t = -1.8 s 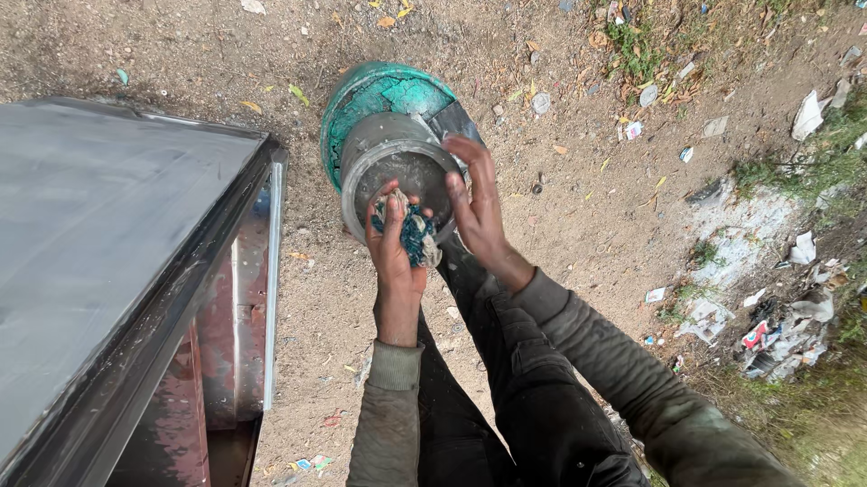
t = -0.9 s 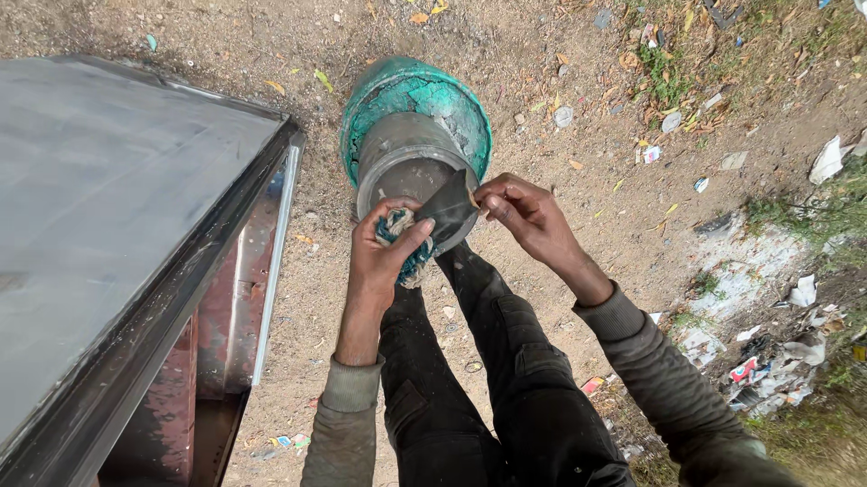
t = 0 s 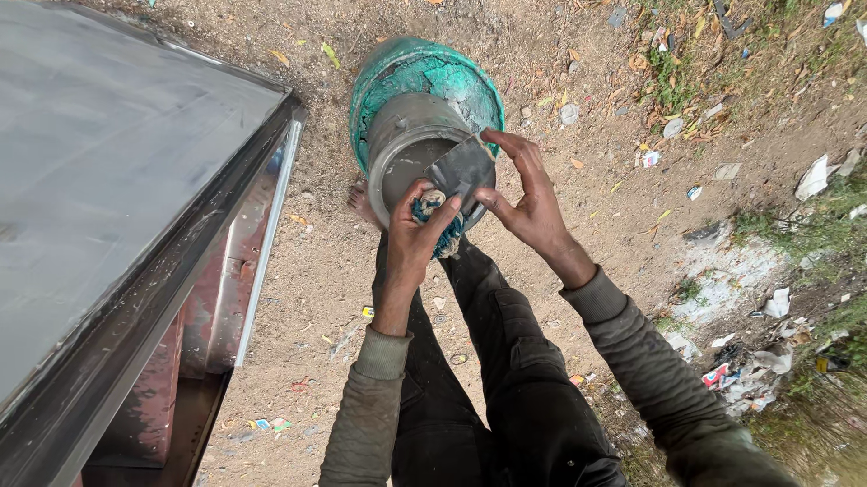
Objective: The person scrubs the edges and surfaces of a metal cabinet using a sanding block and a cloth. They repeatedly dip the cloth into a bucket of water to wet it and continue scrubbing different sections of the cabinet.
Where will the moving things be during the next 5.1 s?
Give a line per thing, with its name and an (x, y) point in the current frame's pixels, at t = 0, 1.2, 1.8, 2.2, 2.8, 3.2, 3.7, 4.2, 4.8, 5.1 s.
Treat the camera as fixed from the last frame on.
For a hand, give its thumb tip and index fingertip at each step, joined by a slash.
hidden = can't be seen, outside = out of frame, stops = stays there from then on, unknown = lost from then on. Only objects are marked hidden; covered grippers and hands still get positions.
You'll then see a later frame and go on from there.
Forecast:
teal and white cloth rag: (440, 223) (533, 106) (437, 247) (392, 374) (440, 345) (607, 283) (735, 218) (761, 218) (682, 177) (639, 169)
black sandpaper piece: (463, 170) (524, 87) (426, 201) (361, 323) (431, 296) (628, 234) (778, 183) (789, 203) (761, 197) (703, 186)
grey water bucket: (423, 162) (423, 162) (426, 171) (372, 265) (411, 252) (537, 204) (661, 156) (648, 167) (635, 170) (635, 170)
green drum with a hole in its top: (424, 100) (424, 100) (424, 100) (424, 118) (553, 120) (566, 127) stops
left hand: (457, 200)/(452, 190) (377, 183)/(372, 186) (428, 214)/(428, 202) (362, 335)/(353, 309) (431, 309)/(417, 284) (617, 251)/(603, 226) (769, 202)/(748, 182) (769, 185)/(741, 179) (714, 169)/(702, 168) (665, 162)/(647, 157)
right hand: (474, 192)/(485, 149) (528, 108)/(530, 87) (533, 143)/(507, 139) (416, 182)/(412, 160) (507, 162)/(527, 153) (615, 186)/(613, 173) (732, 240)/(730, 215) (775, 223)/(773, 209) (760, 219)/(732, 209) (692, 187)/(687, 187)

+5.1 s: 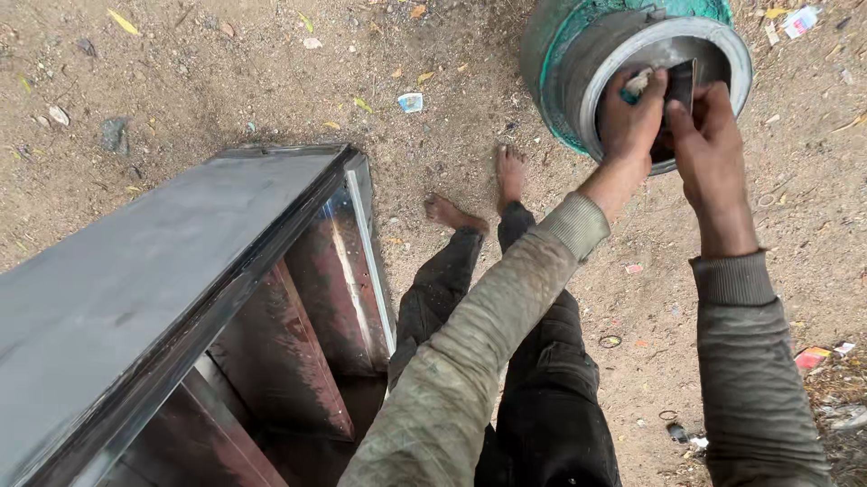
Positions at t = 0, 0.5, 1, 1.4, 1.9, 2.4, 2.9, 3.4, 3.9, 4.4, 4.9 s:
teal and white cloth rag: (638, 87) (662, 102) (730, 178) (702, 103) (657, 179) (385, 115) (320, 200) (317, 182) stops
black sandpaper piece: (680, 89) (703, 110) (707, 97) (765, 125) (665, 95) (376, 93) (354, 167) (354, 152) (362, 152) stops
left hand: (661, 66)/(654, 65) (664, 99)/(674, 32) (754, 214)/(748, 148) (728, 116)/(722, 85) (670, 243)/(622, 122) (400, 113)/(386, 91) (321, 208)/(332, 192) (328, 190)/(332, 175) stops
right hand: (669, 96)/(677, 94) (696, 129)/(695, 120) (802, 140)/(767, 83) (828, 149)/(810, 96) (736, 154)/(699, 90) (424, 110)/(401, 100) (333, 160)/(348, 151) (344, 159)/(354, 151) stops

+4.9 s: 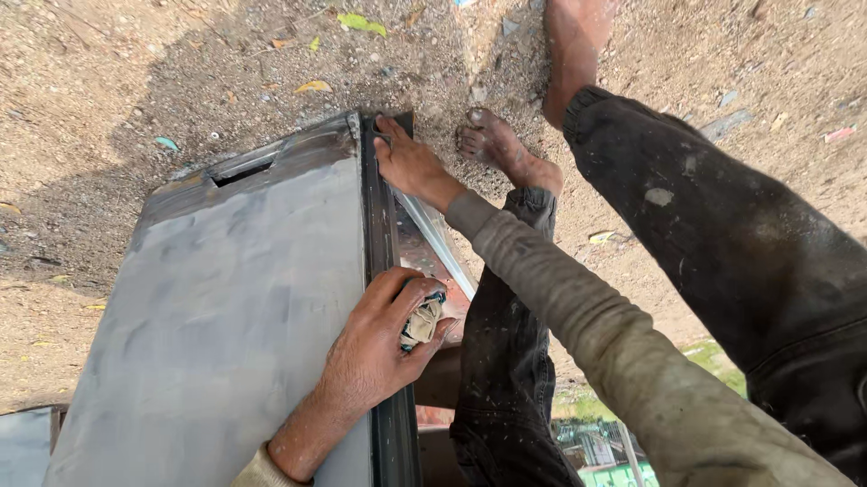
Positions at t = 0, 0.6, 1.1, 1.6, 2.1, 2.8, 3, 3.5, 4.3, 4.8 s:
teal and white cloth rag: (423, 319) (419, 315) (417, 298) (411, 304) (409, 295) (404, 298) (406, 294) (411, 298) (410, 286) (393, 254)
black sandpaper piece: (398, 127) (400, 168) (388, 176) (402, 172) (399, 141) (396, 147) (395, 127) (402, 137) (396, 153) (395, 175)
left hand: (448, 326)/(438, 283) (450, 320)/(436, 281) (445, 310)/(430, 271) (438, 304)/(425, 269) (434, 300)/(418, 266) (430, 298)/(413, 265) (434, 291)/(421, 258) (437, 297)/(425, 261) (436, 285)/(420, 251) (424, 244)/(404, 221)
right hand: (377, 156)/(383, 129) (380, 184)/(385, 151) (378, 189)/(378, 157) (380, 180)/(385, 147) (390, 167)/(388, 137) (383, 156)/(396, 128) (376, 153)/(385, 125) (370, 162)/(373, 135) (376, 175)/(379, 138) (377, 203)/(384, 164)

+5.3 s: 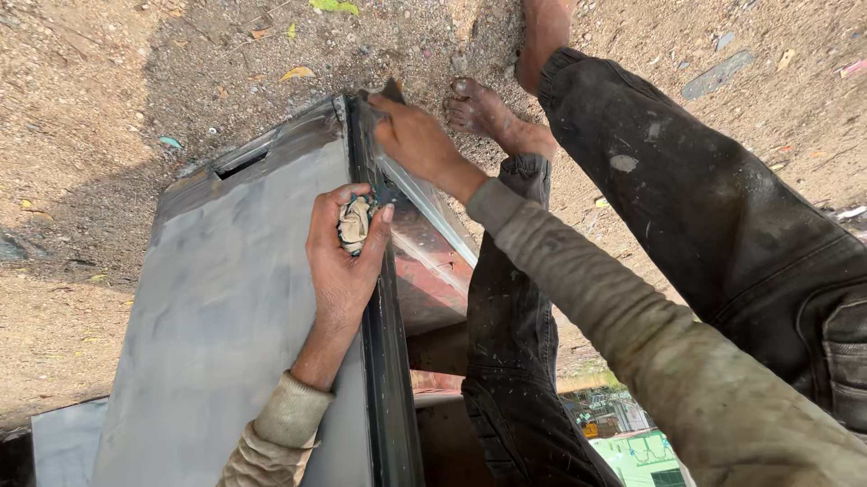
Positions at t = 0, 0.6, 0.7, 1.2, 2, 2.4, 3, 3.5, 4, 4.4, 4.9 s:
teal and white cloth rag: (356, 223) (357, 229) (356, 225) (350, 138) (413, 225) (370, 103) (573, 282) (644, 450) (535, 413) (461, 287) (460, 307)
black sandpaper piece: (387, 97) (383, 117) (385, 141) (388, 119) (450, 140) (456, 115) (567, 190) (653, 373) (490, 332) (405, 191) (382, 164)
left hand: (388, 212)/(366, 192) (387, 216)/(368, 198) (391, 215)/(370, 197) (379, 144)/(347, 125) (410, 244)/(407, 201) (398, 146)/(392, 123) (521, 282)/(529, 215) (589, 448)/(616, 431) (537, 410)/(516, 402) (449, 282)/(446, 277) (453, 308)/(448, 306)
right hand: (377, 138)/(370, 116) (360, 143)/(366, 113) (358, 150)/(360, 117) (376, 178)/(371, 151) (458, 133)/(453, 149) (476, 133)/(463, 139) (613, 203)/(554, 160) (665, 401)/(637, 352) (518, 332)/(492, 318) (405, 205)/(394, 189) (377, 181)/(369, 167)

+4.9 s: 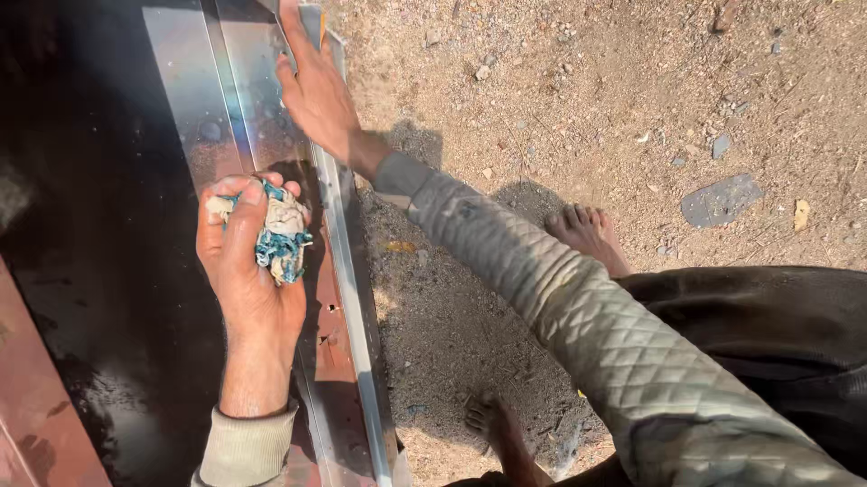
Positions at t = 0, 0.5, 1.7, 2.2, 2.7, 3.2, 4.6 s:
teal and white cloth rag: (275, 230) (252, 232) (240, 208) (228, 176) (246, 211) (321, 227) (240, 189)
black sandpaper piece: (303, 27) (316, 21) (325, 154) (340, 189) (340, 224) (347, 226) (323, 108)
left hand: (255, 204)/(251, 205) (226, 193)/(222, 194) (196, 156)/(207, 154) (196, 129)/(201, 132) (244, 165)/(236, 170) (329, 229)/(313, 218) (257, 154)/(245, 163)
right hand: (287, 60)/(284, 6) (292, 63)/(297, 0) (304, 172)/(314, 116) (327, 211)/(330, 159) (306, 228)/(326, 171) (321, 271)/(328, 227) (305, 178)/(295, 133)

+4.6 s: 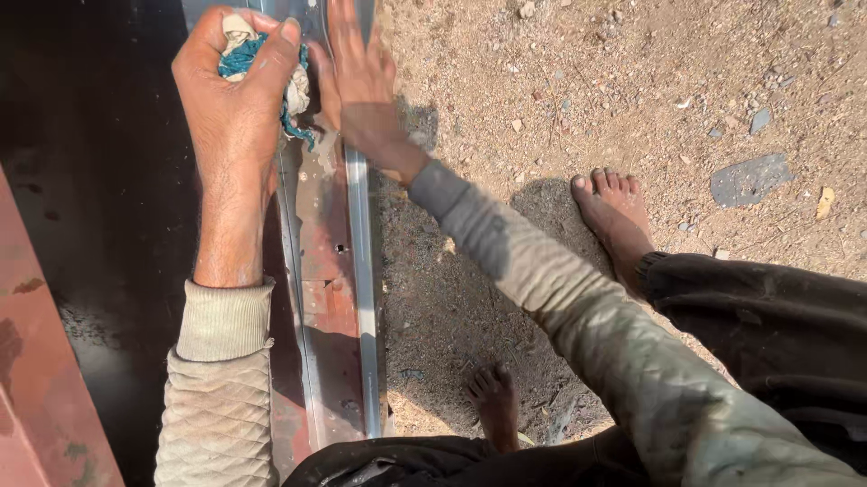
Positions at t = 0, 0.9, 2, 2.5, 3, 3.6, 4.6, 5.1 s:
teal and white cloth rag: (268, 70) (262, 61) (290, 294) (267, 262) (278, 197) hidden (360, 170) (337, 391)
black sandpaper piece: (352, 20) (358, 221) (363, 206) (363, 227) (352, 74) (450, 123) (445, 89) (258, 266)
left hand: (294, 28)/(278, 38) (272, 4)/(262, 14) (318, 274)/(298, 271) (299, 229)/(279, 225) (309, 178)/(284, 164) outside (374, 213)/(374, 170) (370, 383)/(344, 347)
right hand: (322, 102)/(318, 46) (326, 236)/(342, 170) (335, 254)/(347, 208) (328, 266)/(344, 206) (315, 105)/(333, 39) (454, 152)/(450, 91) (477, 98)/(442, 76) (322, 241)/(281, 247)

